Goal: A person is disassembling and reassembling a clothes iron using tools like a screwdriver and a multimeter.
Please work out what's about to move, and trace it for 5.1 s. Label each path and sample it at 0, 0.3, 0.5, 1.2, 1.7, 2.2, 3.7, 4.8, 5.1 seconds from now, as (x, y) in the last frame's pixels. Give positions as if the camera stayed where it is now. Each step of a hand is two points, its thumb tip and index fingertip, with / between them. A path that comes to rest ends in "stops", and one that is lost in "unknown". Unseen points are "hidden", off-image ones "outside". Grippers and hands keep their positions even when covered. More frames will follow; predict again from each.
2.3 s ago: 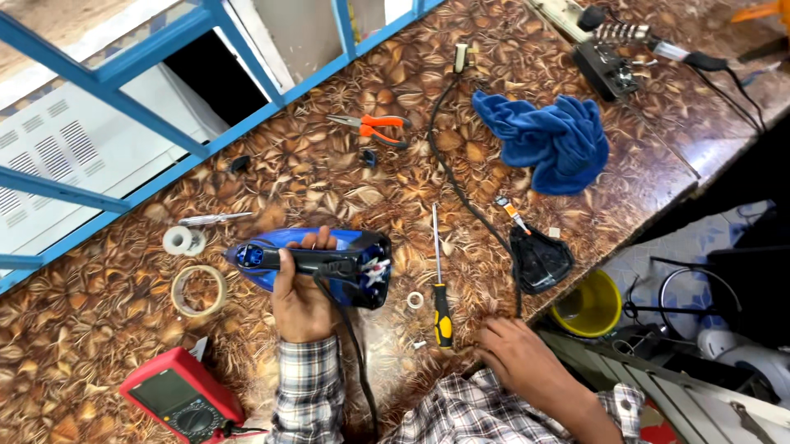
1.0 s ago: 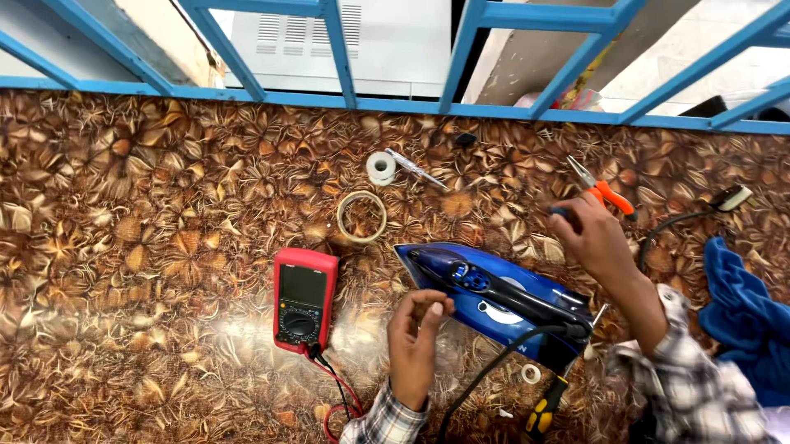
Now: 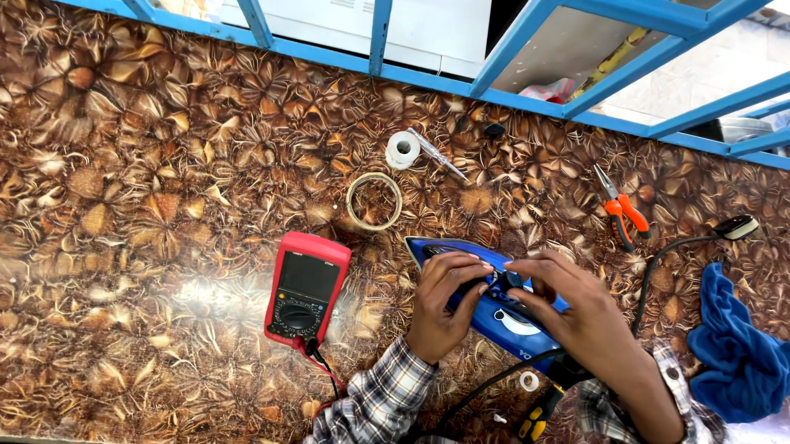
blue and black clothes iron: (506, 308) (500, 308) (495, 306) (496, 307) (496, 307) (496, 307) (494, 307) (489, 308) (487, 307)
small blue and black iron button: (513, 280) (500, 282) (497, 278) (491, 288) (511, 281) (513, 283) (503, 286) (521, 276) (516, 275)
left hand: (484, 284)/(487, 269) (475, 283)/(485, 269) (465, 280)/(482, 269) stops
right hand: (509, 303)/(504, 271) (505, 306)/(494, 274) (506, 300)/(499, 268) (507, 302)/(492, 281) (521, 284)/(520, 271) (520, 292)/(529, 279) (515, 308)/(510, 273) (543, 280)/(524, 251) (538, 282)/(522, 253)

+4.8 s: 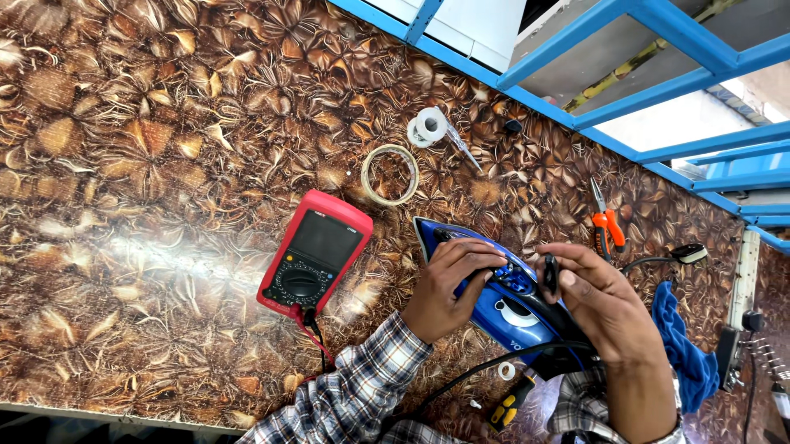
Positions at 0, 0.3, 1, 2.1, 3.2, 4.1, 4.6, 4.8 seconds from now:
blue and black clothes iron: (506, 300) (505, 299) (504, 296) (502, 298) (501, 296) (500, 292) (523, 300) (525, 295)
small blue and black iron button: (551, 273) (547, 271) (505, 275) (532, 269) (530, 275) (534, 274) (598, 336) (624, 362)
left hand: (490, 272)/(504, 261) (490, 273)/(504, 262) (486, 271)/(503, 257) (486, 271)/(503, 258) (487, 269)/(503, 256) (489, 269)/(506, 257) (507, 305)/(514, 257) (507, 312)/(503, 265)
right hand: (561, 279)/(544, 250) (556, 281)/(542, 251) (513, 291)/(508, 264) (536, 276)/(537, 259) (527, 287)/(534, 265) (532, 293)/(532, 271) (606, 345)/(598, 332) (633, 376)/(624, 356)

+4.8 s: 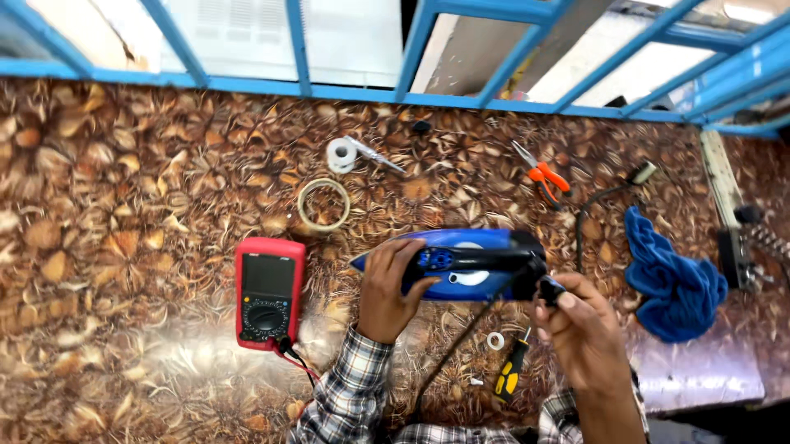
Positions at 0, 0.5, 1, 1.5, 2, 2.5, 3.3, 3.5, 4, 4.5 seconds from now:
blue and black clothes iron: (457, 263) (445, 250) (433, 257) (433, 257) (433, 257) (433, 257) (423, 252) stops
small blue and black iron button: (551, 289) (489, 341) (522, 320) (490, 299) (479, 274) (494, 274) stops
small blue and black iron button: (421, 127) (421, 127) (421, 127) (424, 111) (427, 93) (487, 312) (470, 297) (470, 294) stops
left hand: (441, 282)/(428, 244) (448, 292)/(416, 277) (460, 295)/(428, 277) (423, 128)/(419, 111) (416, 114)/(431, 93) (487, 315)/(497, 297) (455, 297)/(461, 284) (454, 297)/(459, 283) (431, 293)/(432, 278) (432, 293)/(434, 282)
right hand: (563, 299)/(555, 284) (501, 344)/(485, 335) (517, 329)/(508, 310) (485, 308)/(481, 293) (476, 293)/(478, 270) (485, 334)/(486, 303) (468, 310)/(473, 303) (467, 312)/(474, 289) (476, 302)/(473, 286) (468, 307)/(469, 286)

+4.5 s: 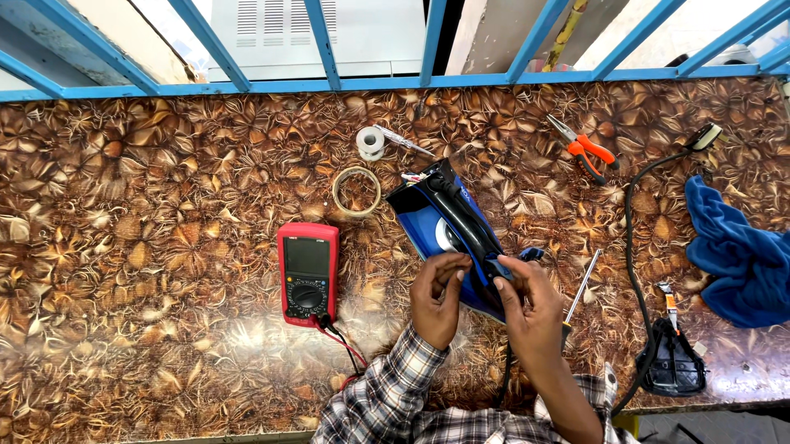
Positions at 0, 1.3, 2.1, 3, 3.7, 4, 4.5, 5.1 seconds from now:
small blue and black iron button: (500, 268) (510, 271) (525, 265) (507, 261) (501, 261) stops
left hand: (461, 269)/(463, 258) (497, 283)/(495, 268) (469, 274)/(483, 261) (463, 269)/(475, 258) (459, 268)/(468, 255) (462, 268)/(456, 249) (460, 270)/(455, 255) (456, 273)/(459, 266)
right hand: (501, 283)/(502, 263) (523, 269)/(510, 259) (537, 263)/(523, 252) (510, 263)/(507, 251) (498, 266)/(498, 255) (494, 268)/(497, 260) (551, 255)/(547, 238) (531, 271)/(538, 258)

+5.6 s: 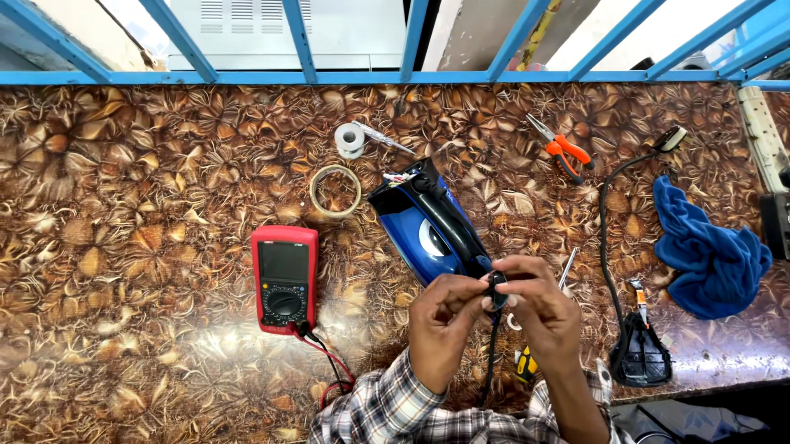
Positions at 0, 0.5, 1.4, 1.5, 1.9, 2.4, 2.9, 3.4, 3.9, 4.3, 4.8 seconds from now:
small blue and black iron button: (495, 287) (491, 269) (478, 267) stops
left hand: (488, 297)/(487, 286) (464, 281)/(469, 274) (437, 271)/(445, 264) (436, 272)/(444, 264) (437, 274)/(444, 263) (452, 269)/(444, 248) (475, 272)/(457, 239) (464, 262)/(459, 238) (461, 267)/(455, 233) (460, 267)/(453, 234) (469, 272)/(457, 236)
right hand: (504, 300)/(499, 289) (494, 288)/(499, 258) (475, 282)/(481, 256) (476, 281)/(479, 255) (474, 288)/(480, 258) (476, 288)/(487, 268) (478, 288)/(485, 269) (481, 286)/(479, 259) (484, 283)/(471, 252) stops

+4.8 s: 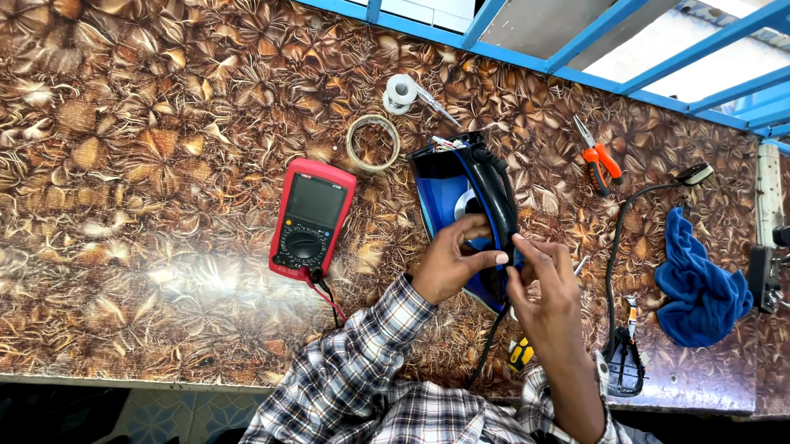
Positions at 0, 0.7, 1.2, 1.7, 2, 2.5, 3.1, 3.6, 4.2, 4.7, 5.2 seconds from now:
blue and black clothes iron: (468, 213) (464, 205) (461, 197) (465, 201) (463, 201) (461, 202) (461, 200) (460, 200) (462, 199) (458, 196) (467, 195)
small blue and black iron button: (516, 257) (515, 256) (509, 251) (531, 263) (525, 264) (526, 264) (509, 252) (508, 252) (510, 248) (516, 250) (511, 243)
left hand: (504, 257)/(496, 220) (500, 256)/(491, 222) (494, 251)/(491, 218) (492, 260)/(487, 218) (492, 259)/(488, 218) (489, 259)/(486, 219) (490, 259)/(486, 220) (489, 258)/(487, 218) (490, 257)/(488, 219) (494, 253)/(492, 214) (519, 249)/(501, 215)
right hand: (516, 270)/(516, 237) (506, 270)/(518, 242) (502, 261)/(509, 239) (521, 272)/(537, 253) (519, 274)/(539, 255) (523, 273)/(541, 257) (506, 266)/(520, 240) (505, 267)/(519, 243) (501, 263)/(514, 240) (511, 274)/(515, 253) (517, 243)/(515, 225)

